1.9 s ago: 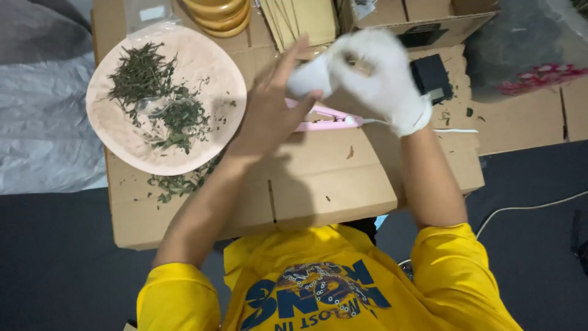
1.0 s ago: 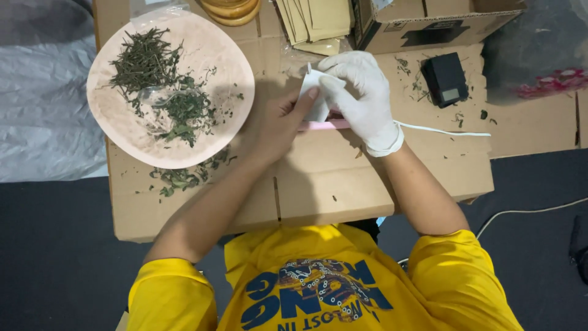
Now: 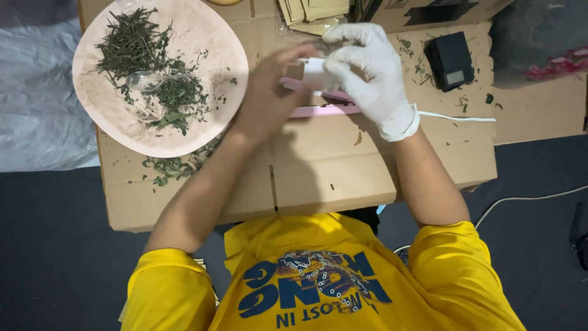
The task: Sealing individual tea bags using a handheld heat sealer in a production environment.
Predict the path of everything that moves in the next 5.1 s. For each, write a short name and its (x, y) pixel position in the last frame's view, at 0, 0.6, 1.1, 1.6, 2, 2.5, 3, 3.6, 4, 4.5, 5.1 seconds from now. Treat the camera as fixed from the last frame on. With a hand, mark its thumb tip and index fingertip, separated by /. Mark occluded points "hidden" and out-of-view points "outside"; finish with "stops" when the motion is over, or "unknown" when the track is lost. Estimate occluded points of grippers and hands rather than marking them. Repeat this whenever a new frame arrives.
white tea bag: (321, 75) (277, 47) (293, 65) (301, 77) (303, 77) (305, 79) (304, 81) (305, 86) (308, 86) stops
pink handheld heat sealer: (329, 102) (313, 99) (334, 48) (327, 64) (324, 56) (321, 57) (322, 56) (321, 61) (323, 61) (321, 62) (320, 65)
left hand: (314, 82)/(316, 50) (278, 49)/(280, 51) (296, 65)/(292, 72) (302, 78)/(303, 81) (305, 70)/(307, 60) (306, 72)/(306, 65) (301, 74)/(307, 63) (301, 69)/(307, 72) (305, 67)/(310, 70) (306, 74)/(308, 70) (301, 74)/(309, 70)
right hand: (326, 62)/(325, 69) (312, 122)/(318, 85) (330, 64)/(331, 22) (311, 74)/(321, 63) (308, 68)/(323, 59) (307, 66)/(318, 56) (307, 70)/(316, 59) (304, 77)/(317, 57) (311, 73)/(321, 59) (313, 75)/(322, 63) (313, 73)/(328, 65)

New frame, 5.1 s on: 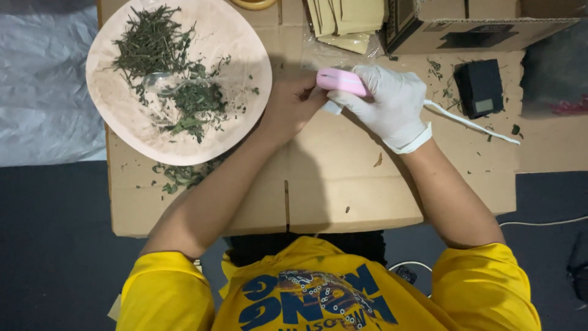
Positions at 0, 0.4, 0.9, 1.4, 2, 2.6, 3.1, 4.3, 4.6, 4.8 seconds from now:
white tea bag: (333, 105) (333, 106) (341, 93) (336, 103) (341, 90) (341, 99) (341, 90) (351, 94) (349, 98) (347, 99)
pink handheld heat sealer: (347, 84) (354, 86) (377, 69) (359, 85) (364, 71) (362, 78) (373, 69) (377, 72) stops
left hand: (324, 88)/(332, 85) (333, 90)/(316, 116) (339, 85)/(342, 89) (337, 87)/(342, 86) (355, 77)/(346, 105) (346, 89)/(326, 115) (356, 77)/(342, 106) (347, 90)/(337, 119) (344, 91)/(336, 119) (341, 90)/(337, 117)
right hand: (338, 90)/(354, 83) (335, 92)/(353, 83) (359, 68)/(360, 67) (350, 91)/(360, 88) (356, 74)/(356, 80) (358, 82)/(366, 83) (366, 77)/(371, 71) (368, 71)/(369, 81) (366, 76)/(367, 83) (363, 76)/(365, 84)

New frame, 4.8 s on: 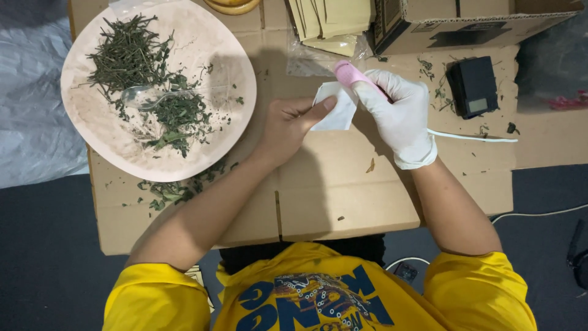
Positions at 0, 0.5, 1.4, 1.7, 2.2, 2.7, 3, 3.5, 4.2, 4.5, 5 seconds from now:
white tea bag: (334, 107) (336, 102) (329, 109) (329, 108) (325, 113) (325, 114) (325, 114) (324, 114) (327, 114) (326, 101) (334, 114)
pink handheld heat sealer: (360, 80) (358, 75) (356, 90) (357, 89) (348, 96) (348, 97) (347, 97) (347, 97) (350, 96) (358, 86) (355, 92)
left hand: (327, 98)/(325, 126) (334, 102)/(334, 103) (337, 104)/(333, 114) (335, 100)/(333, 103) (325, 101)/(328, 107) (325, 100)/(330, 108) (325, 100)/(331, 109) (324, 102)/(329, 111) (324, 102)/(322, 121) (329, 94)/(317, 116) (336, 103)/(326, 127)
right hand: (350, 82)/(352, 90) (354, 77)/(356, 92) (344, 95)/(353, 89) (345, 97)/(355, 93) (340, 102)/(348, 99) (341, 102)/(348, 99) (341, 102)/(349, 101) (340, 103)/(347, 101) (343, 100)/(352, 101) (347, 97)/(360, 87) (349, 91)/(356, 99)

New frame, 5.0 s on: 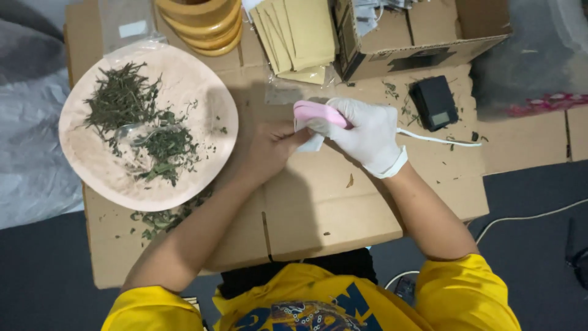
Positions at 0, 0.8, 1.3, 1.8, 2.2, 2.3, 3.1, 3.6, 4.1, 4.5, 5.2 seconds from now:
white tea bag: (310, 135) (307, 136) (311, 131) (304, 131) (301, 129) stops
left hand: (311, 125)/(304, 148) (307, 121)/(309, 131) (310, 124)/(310, 140) (303, 120)/(306, 128) (293, 111)/(297, 101) (292, 111)/(297, 105) (280, 113)/(283, 113) (289, 120)/(289, 114) (287, 113)/(291, 111) (285, 115)/(287, 108) (307, 129)/(305, 125)
right hand: (321, 114)/(327, 121) (317, 119)/(331, 126) (319, 116)/(331, 120) (311, 123)/(327, 119) (312, 121)/(331, 122) (310, 122)/(329, 123) (312, 118)/(335, 127) (316, 117)/(328, 111) (310, 121)/(327, 123) stops

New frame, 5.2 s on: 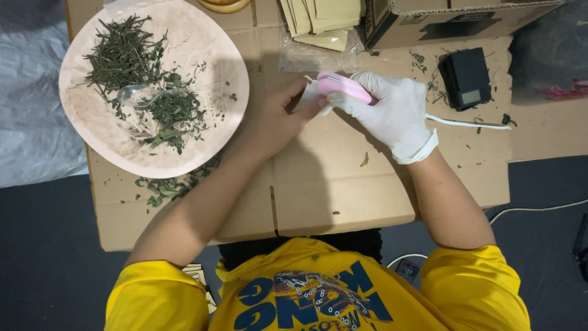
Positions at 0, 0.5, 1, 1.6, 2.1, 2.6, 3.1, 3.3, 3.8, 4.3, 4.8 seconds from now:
white tea bag: (316, 97) (321, 113) (322, 109) (325, 113) (323, 107) (298, 94) (322, 116) (322, 111) stops
pink handheld heat sealer: (349, 89) (344, 94) (347, 99) (363, 95) (351, 93) (397, 67) (346, 98) (347, 97) (352, 87) (345, 88) (345, 89)
left hand: (324, 100)/(322, 96) (322, 101)/(330, 100) (327, 105)/(320, 126) (325, 107)/(312, 129) (326, 97)/(321, 120) (294, 87)/(275, 113) (323, 107)/(325, 115) (322, 106)/(319, 121) (340, 103)/(329, 129) (337, 101)/(331, 126) (325, 104)/(322, 121)
right hand: (329, 95)/(347, 95) (326, 100)/(344, 103) (333, 99)/(358, 109) (335, 103)/(361, 92) (326, 97)/(349, 99) (376, 75)/(394, 69) (332, 107)/(347, 100) (338, 100)/(350, 105) (338, 90)/(349, 96) stops

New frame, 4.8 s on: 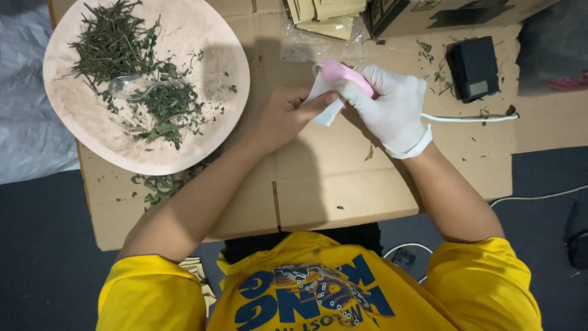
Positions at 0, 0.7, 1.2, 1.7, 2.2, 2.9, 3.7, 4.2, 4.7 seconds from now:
white tea bag: (325, 99) (321, 106) (323, 108) (339, 112) (326, 91) (312, 69) (325, 102) (329, 98) (333, 92)
pink handheld heat sealer: (351, 80) (345, 97) (349, 104) (352, 98) (400, 74) (382, 64) (351, 83) (357, 80) (364, 75)
left hand: (331, 96)/(327, 115) (333, 113)/(337, 80) (352, 116)/(348, 96) (340, 109)/(319, 125) (324, 97)/(327, 88) (319, 79)/(317, 57) (325, 98)/(332, 81) (329, 97)/(330, 113) (329, 98)/(323, 122)
right hand: (346, 82)/(351, 90) (328, 106)/(361, 102) (351, 91)/(360, 99) (354, 85)/(365, 99) (400, 58)/(424, 72) (362, 92)/(384, 38) (336, 96)/(345, 76) (339, 89)/(348, 73) (348, 84)/(363, 62)

